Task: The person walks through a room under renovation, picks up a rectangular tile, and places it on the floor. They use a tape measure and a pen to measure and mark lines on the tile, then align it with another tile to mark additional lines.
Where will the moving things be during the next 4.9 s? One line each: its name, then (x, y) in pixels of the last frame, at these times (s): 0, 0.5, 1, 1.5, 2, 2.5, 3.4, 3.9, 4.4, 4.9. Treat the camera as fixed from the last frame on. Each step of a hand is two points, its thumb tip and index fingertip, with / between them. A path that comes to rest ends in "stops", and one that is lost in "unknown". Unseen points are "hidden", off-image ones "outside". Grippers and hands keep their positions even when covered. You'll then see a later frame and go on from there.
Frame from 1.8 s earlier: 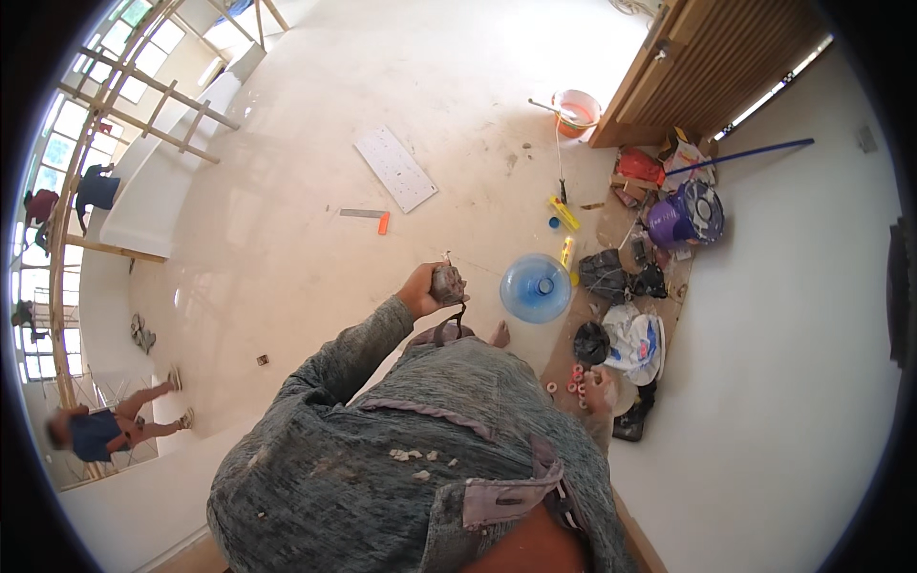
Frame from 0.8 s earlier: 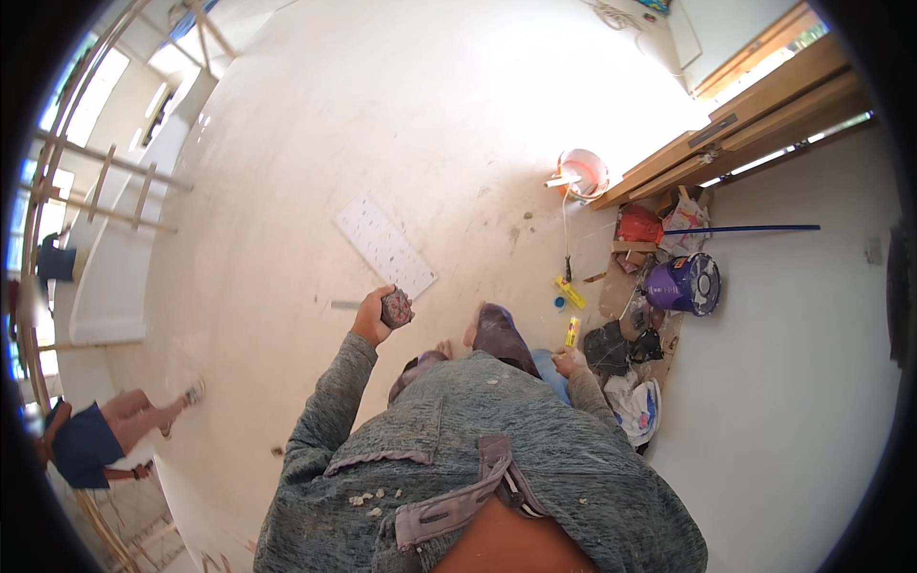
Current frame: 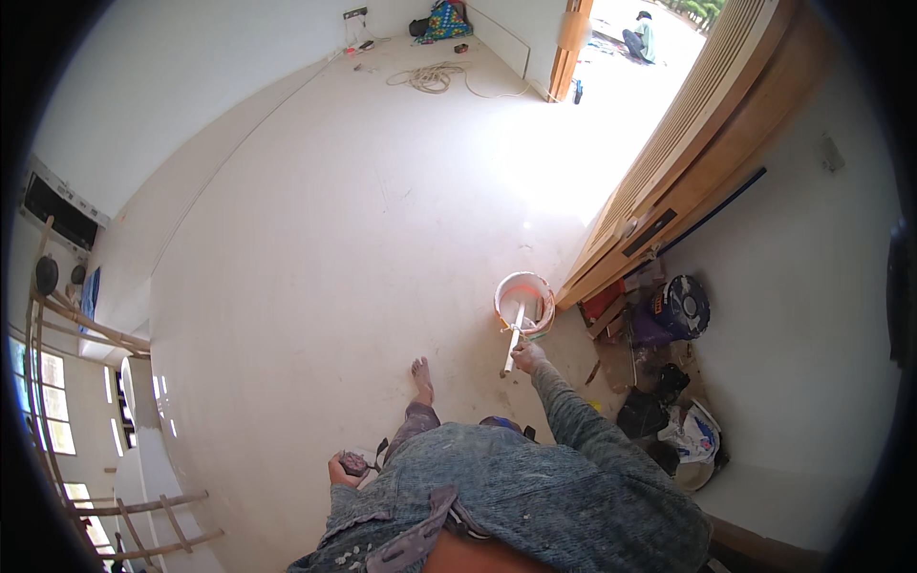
worn dark tape measure with strap: (352, 463) (332, 298) (389, 226) hidden hidden hidden hidden hidden hidden hidden
left hand: (339, 450)/(349, 446) (337, 281)/(336, 286) (398, 220)/(392, 220) (460, 132)/(453, 133) (538, 98)/(530, 99) (567, 98)/(560, 100) (630, 81)/(623, 83) (647, 73)/(640, 74) (665, 69)/(658, 69) (664, 69)/(658, 69)
right hand: (513, 357)/(514, 357) (515, 336)/(517, 339) (539, 230)/(539, 235) (581, 185)/(581, 188) (611, 158)/(610, 162) (655, 139)/(654, 141) (691, 136)/(690, 139) (702, 123)/(702, 125) (709, 120)/(708, 122) (708, 87)/(707, 89)

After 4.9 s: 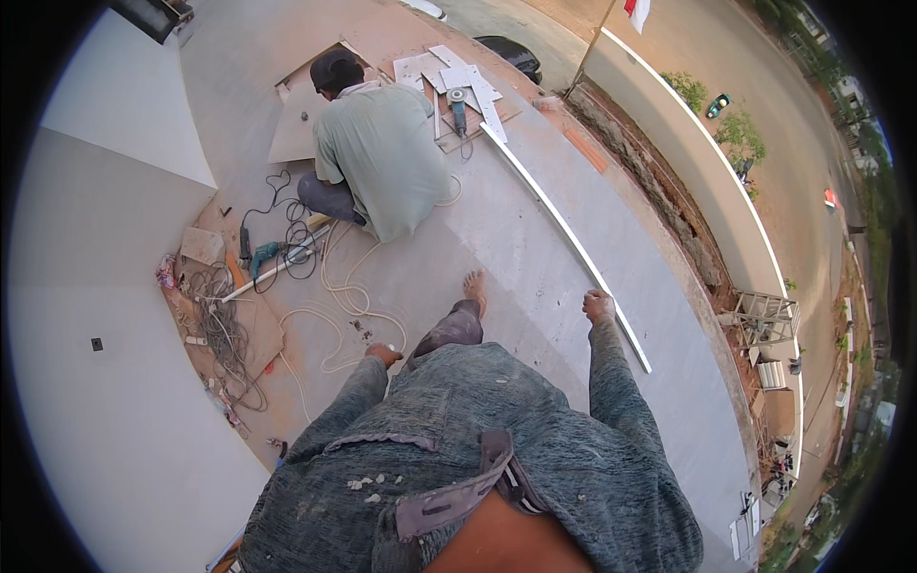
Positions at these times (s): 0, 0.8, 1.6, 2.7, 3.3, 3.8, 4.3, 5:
long white speckled tile: (484, 95) (484, 95) (484, 95) (460, 76) (462, 82) (499, 69) (513, 43) (512, 29)
black pen with white end: hidden (599, 173) (548, 104) hidden hidden hidden hidden hidden
left hand: (402, 356)/(389, 353) (461, 225)/(446, 234) (488, 124)/(481, 129) (497, 116)/(478, 114) (497, 114)/(477, 112) (496, 117)/(479, 115) (503, 104)/(492, 105) (512, 24)/(504, 28)
right hand: (583, 295)/(583, 294) (591, 174)/(593, 175) (546, 102)/(548, 104) (493, 108)/(494, 109) (486, 96)/(488, 101) (515, 75)/(517, 78) (538, 48)/(540, 54) (577, 14)/(570, 9)

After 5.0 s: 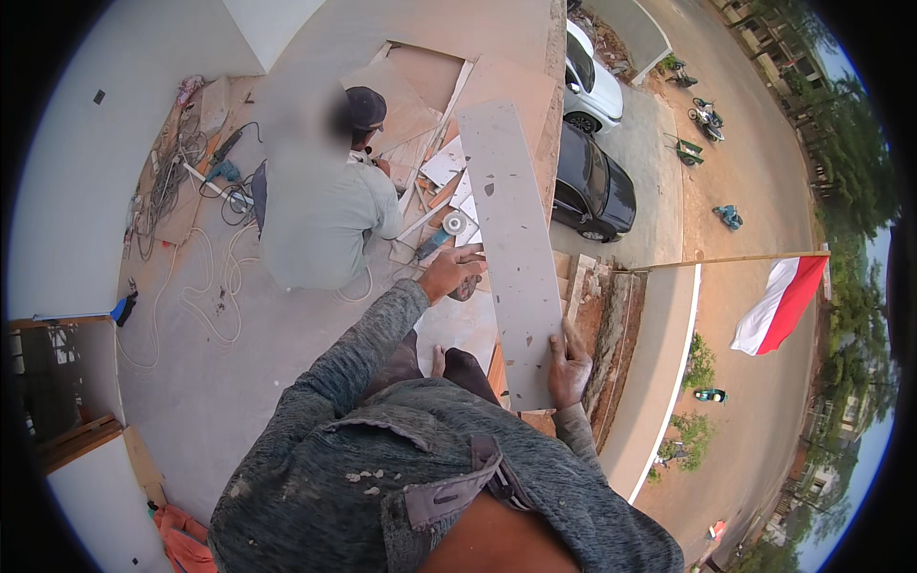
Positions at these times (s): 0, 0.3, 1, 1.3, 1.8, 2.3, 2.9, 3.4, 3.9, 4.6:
worn dark tape measure with strap: (464, 282) (402, 333) (202, 444) (175, 460) (136, 458) (115, 449) (86, 422) (71, 411) (53, 394) (39, 397)
long white speckled tile: (514, 246) (407, 289) (176, 414) (148, 443) (111, 448) (92, 444) (71, 414) (56, 404) (43, 387) hidden
black pen with white end: hidden hidden hidden hidden (125, 401) (93, 409) (69, 389) (57, 380) hidden hidden
left hand: (477, 265)/(478, 253) (404, 302)/(410, 296) (180, 426)/(183, 419) (157, 452)/(160, 446) (123, 449)/(126, 448) (105, 444)/(107, 440) (78, 416)/(80, 412) (65, 404)/(66, 402) (49, 390)/(50, 388) unknown
right hand: (551, 335)/(563, 317) (508, 360)/(514, 338) (240, 405)/(235, 387) (180, 417)/(176, 404) (125, 409)/(124, 402) (94, 415)/(95, 411) (69, 392)/(70, 389) (57, 383)/(58, 381) (43, 371)/(44, 370) unknown

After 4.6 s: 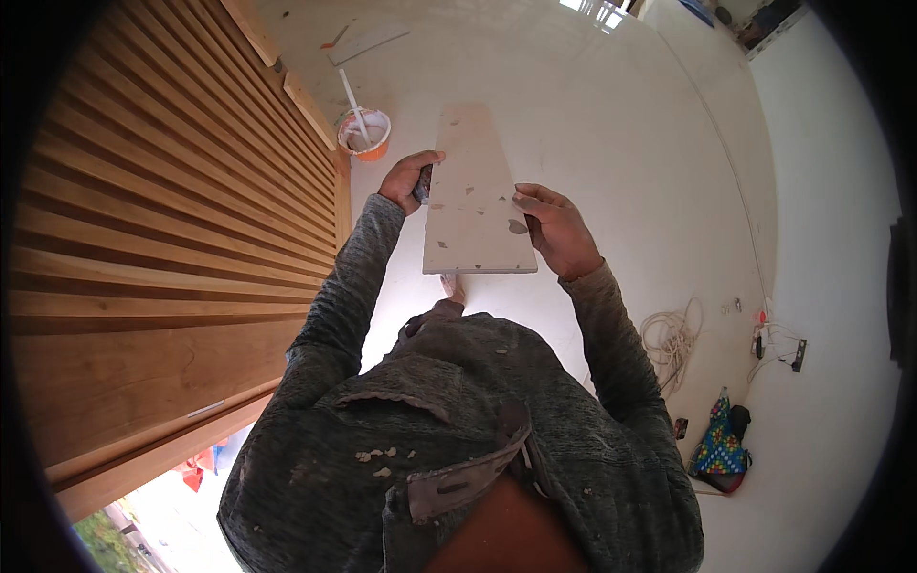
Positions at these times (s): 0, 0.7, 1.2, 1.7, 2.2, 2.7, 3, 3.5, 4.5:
worn dark tape measure with strap: (423, 183) (428, 59) (436, 23) (426, 4) outside (392, 15) (374, 24) (373, 18) (371, 6)
long white speckled tile: (473, 186) (462, 65) (465, 25) outside outside outside outside outside outside
left hand: (439, 154)/(444, 160) (439, 42)/(442, 47) (441, 9)/(443, 12) outside outside (407, 15)/(402, 20) (384, 22)/(378, 27) (377, 17)/(371, 18) (377, 9)/(371, 7)
right hand: (522, 195)/(507, 194) (501, 39)/(489, 46) (483, 2)/(476, 12) outside outside outside (449, 5)/(454, 9) (445, 24)/(451, 27) (454, 56)/(453, 62)

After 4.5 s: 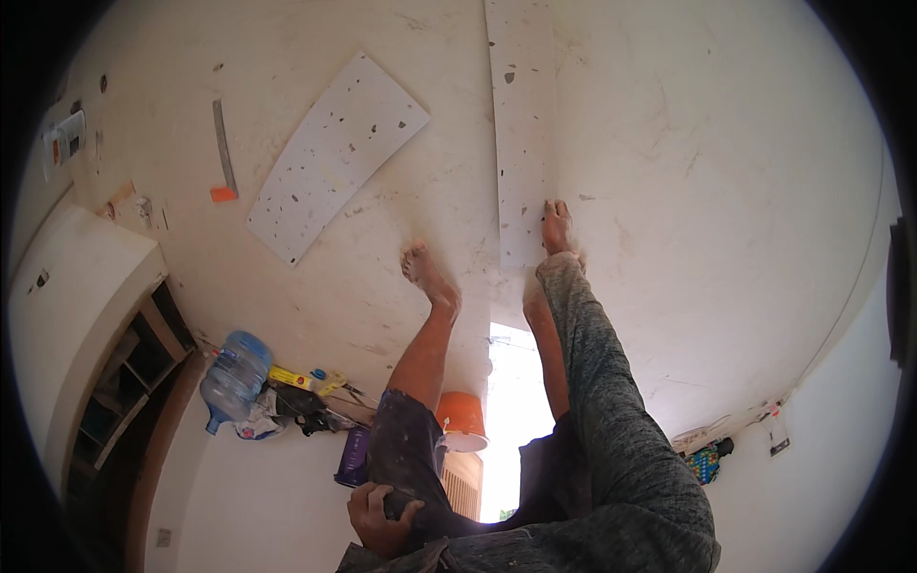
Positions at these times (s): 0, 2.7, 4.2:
worn dark tape measure with strap: (397, 504) hidden outside
long white speckled tile: (521, 126) outside outside
right hand: (548, 201)/(545, 205) (643, 474)/(639, 459) (639, 473)/(647, 456)

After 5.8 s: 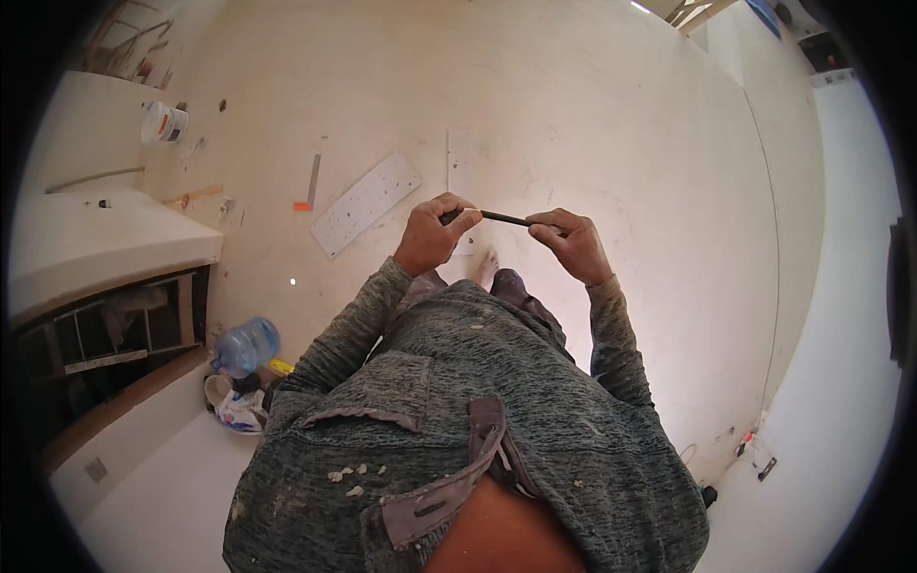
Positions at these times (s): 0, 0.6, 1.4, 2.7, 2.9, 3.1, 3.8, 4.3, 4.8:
worn dark tape measure with strap: (449, 218) (473, 218) (462, 213) (446, 249) (445, 259) (451, 254) (473, 244) (456, 245) (456, 245)
black pen with white end: (506, 219) (533, 183) (519, 202) (484, 215) (482, 214) (488, 205) (478, 236) (503, 231) (504, 233)
left hand: (479, 216)/(474, 216) (499, 217)/(495, 220) (490, 212)/(483, 213) (454, 251)/(445, 245) (460, 250)/(452, 247) (464, 245)/(458, 240) (478, 248)/(472, 225) (462, 244)/(453, 247) (458, 245)/(450, 246)
right hand: (538, 225)/(533, 216) (530, 179)/(520, 190) (546, 210)/(537, 199) (483, 218)/(483, 222) (481, 217)/(481, 221) (484, 208)/(485, 211) (476, 241)/(476, 246) (498, 234)/(498, 239) (497, 236)/(498, 239)

